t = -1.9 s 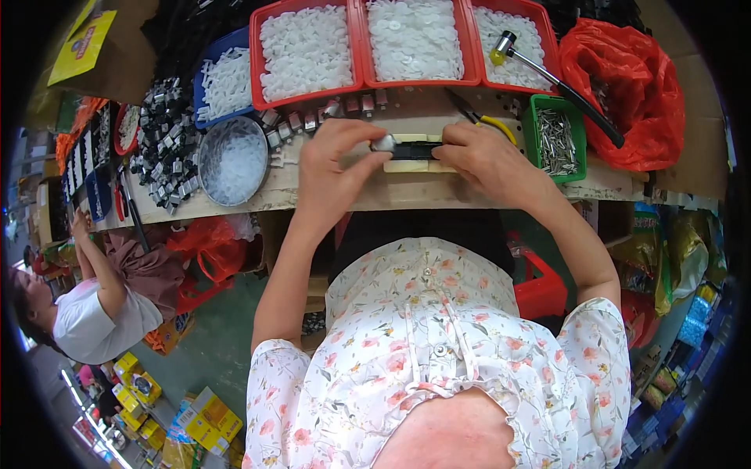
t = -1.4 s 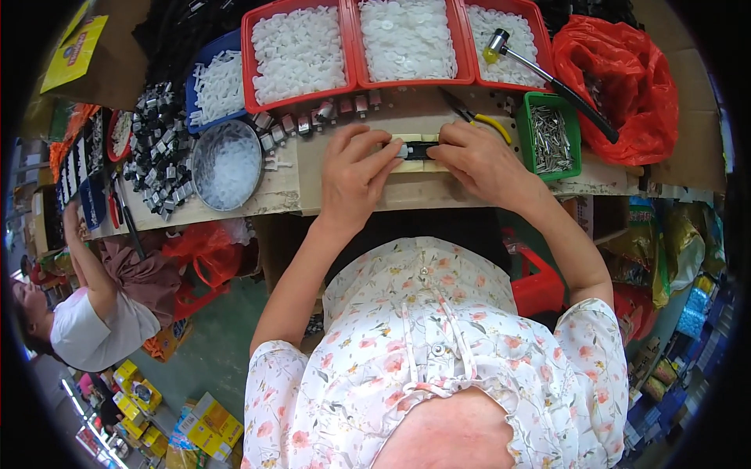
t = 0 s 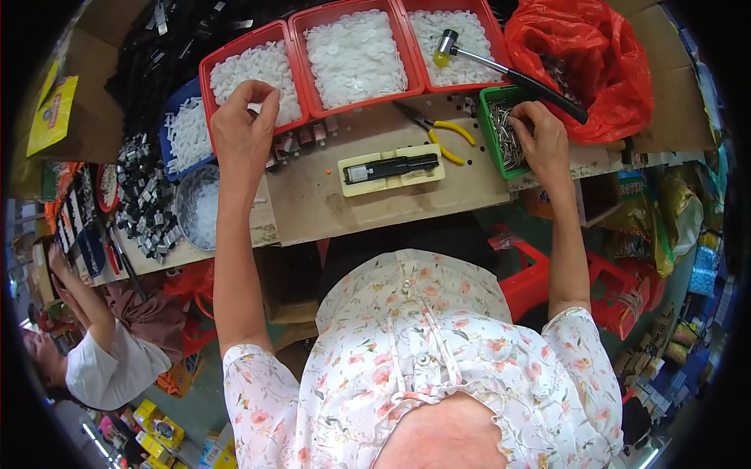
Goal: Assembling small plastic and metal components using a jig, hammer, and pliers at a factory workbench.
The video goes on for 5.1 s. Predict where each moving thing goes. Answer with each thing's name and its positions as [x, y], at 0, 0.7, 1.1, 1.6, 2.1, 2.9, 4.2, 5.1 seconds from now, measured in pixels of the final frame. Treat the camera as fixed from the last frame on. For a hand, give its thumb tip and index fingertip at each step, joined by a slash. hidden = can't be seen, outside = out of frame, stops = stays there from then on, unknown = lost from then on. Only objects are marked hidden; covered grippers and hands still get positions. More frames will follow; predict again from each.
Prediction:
small white plastic gear: [255, 108] [379, 159] [384, 161] [387, 169] [384, 170] [373, 170] stops
short metal axle pin: hidden [389, 156] [390, 160] [393, 170] [389, 169] [380, 170] hidden hidden
left hand: [277, 96]/[273, 95] [363, 157]/[369, 155] [370, 160]/[376, 156] [384, 177]/[376, 162] [379, 185]/[369, 163] [379, 196]/[377, 176] [374, 80]/[371, 77] [412, 143]/[412, 128]
right hand: [517, 117]/[520, 113] [394, 154]/[395, 147] [393, 160]/[393, 151] [400, 172]/[400, 163] [397, 167]/[394, 159] [391, 168]/[388, 158] [507, 124]/[511, 121] [433, 139]/[432, 131]

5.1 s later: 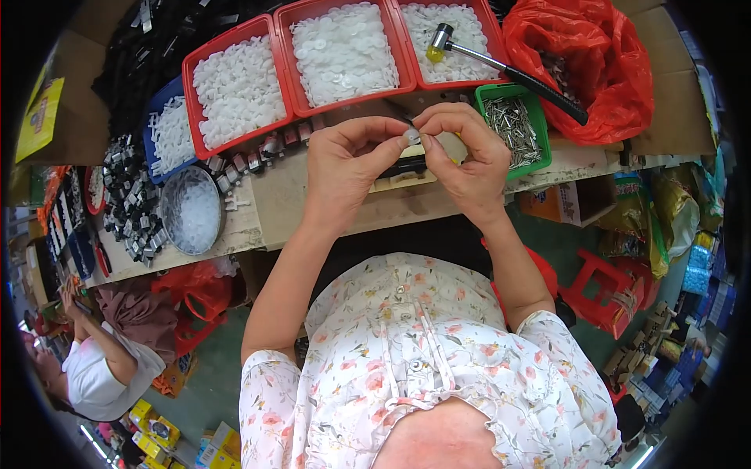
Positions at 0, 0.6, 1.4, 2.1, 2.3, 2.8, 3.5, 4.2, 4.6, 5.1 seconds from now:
flat white plastic gear: [412, 137] [409, 145] [401, 164] [368, 171] [369, 170] [373, 171] [371, 172] [369, 173] [369, 173] hidden
short metal axle pin: [420, 134] [412, 144] [405, 164] [373, 171] [374, 170] hidden hidden hidden hidden hidden
white plastic pinion gear: hidden hidden hidden hidden hidden hidden hidden hidden [450, 86] [433, 104]
short metal axle pin: hidden hidden hidden hidden hidden hidden hidden hidden [471, 100] [439, 110]
left hand: [402, 143]/[402, 127] [401, 149]/[402, 134] [390, 171]/[385, 142] [367, 196]/[364, 179] [371, 198]/[372, 182] [365, 199]/[372, 179] [375, 173]/[375, 152] [441, 58]/[440, 57] [443, 86]/[438, 79] [420, 108]/[418, 101]
right hand: [425, 139]/[424, 131] [419, 149]/[418, 138] [413, 165]/[413, 155] [386, 171]/[387, 162] [386, 171]/[386, 162] [387, 173]/[386, 164] [508, 122]/[511, 110] [510, 120]/[514, 116] [482, 110]/[483, 101] [449, 119]/[450, 109]

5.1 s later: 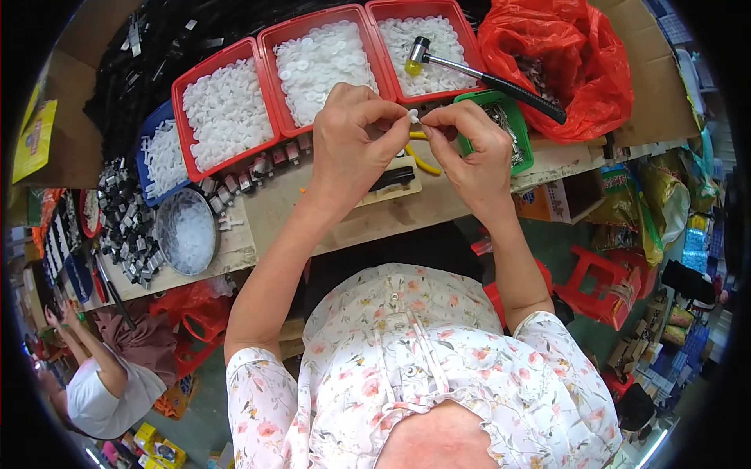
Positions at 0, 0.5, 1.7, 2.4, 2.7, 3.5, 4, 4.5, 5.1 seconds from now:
white plastic pinion gear: [413, 116] [393, 124] hidden [379, 182] [367, 179] stops
short metal axle pin: [419, 122] hidden hidden [385, 182] [371, 179] hidden hidden hidden hidden
left hand: [401, 121]/[399, 114] [381, 129]/[384, 123] [394, 178]/[392, 139] [383, 197]/[377, 163] [359, 200]/[355, 176] [367, 207]/[369, 190] [371, 205]/[369, 190] [367, 208]/[368, 192] [361, 208]/[369, 190]
right hand: [429, 130]/[430, 119] [415, 136]/[422, 128] [417, 177]/[421, 166] [391, 186]/[391, 173] [385, 184]/[383, 173] [385, 184]/[381, 176] [385, 180]/[380, 167] [382, 182]/[381, 173] [385, 180]/[377, 167]

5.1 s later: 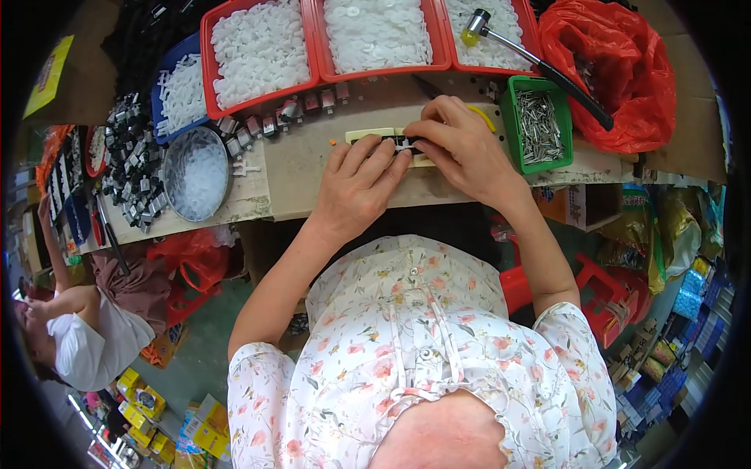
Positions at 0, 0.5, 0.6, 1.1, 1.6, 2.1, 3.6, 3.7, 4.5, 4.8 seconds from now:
long gray lever piece: hidden hidden hidden hidden [593, 70] [594, 81] [548, 94] [515, 104] [409, 142] [407, 144]
small white plastic sleeve: hidden hidden hidden hidden hidden hidden [215, 153] [213, 148] [229, 176] [236, 187]
left hand: [391, 173]/[403, 154] [398, 174]/[405, 154] [396, 173]/[403, 153] [383, 166]/[387, 143] [192, 84]/[185, 78] [203, 65]/[200, 60] [212, 162]/[206, 155] [213, 161]/[206, 154] [218, 196]/[218, 183] [228, 200]/[224, 192]
right hand: [423, 147]/[416, 132] [442, 149]/[429, 129] [494, 121]/[485, 101] [592, 76]/[591, 66] [607, 77]/[607, 70] [606, 89]/[604, 81] [561, 108]/[558, 96] [529, 117]/[526, 102] [431, 150]/[424, 134] [428, 151]/[423, 135]

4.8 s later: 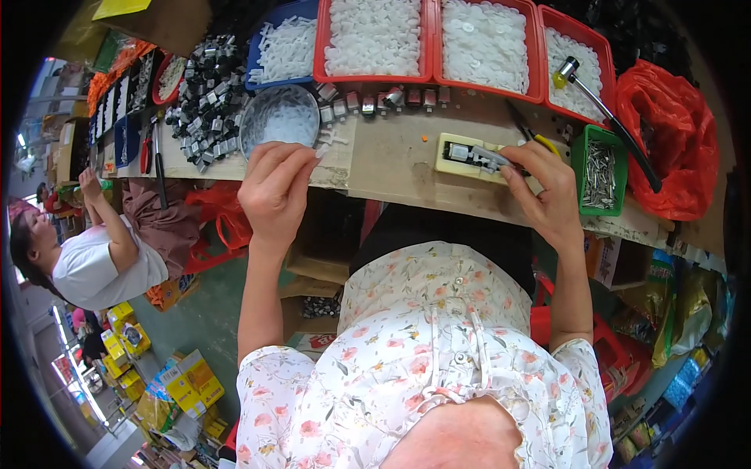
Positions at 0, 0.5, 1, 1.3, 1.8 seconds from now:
long gray lever piece: [490, 158] [468, 172] [472, 169] [478, 163] [508, 162]
small white plastic sleeve: [322, 151] [425, 151] [437, 153] [446, 150] [465, 153]
left hand: [308, 162]/[309, 153] [419, 161]/[414, 145] [433, 163]/[429, 149] [443, 160]/[439, 147] [462, 162]/[460, 141]
right hand: [507, 169]/[506, 154] [494, 183]/[488, 170] [493, 181]/[487, 166] [496, 181]/[492, 154] [526, 185]/[531, 161]

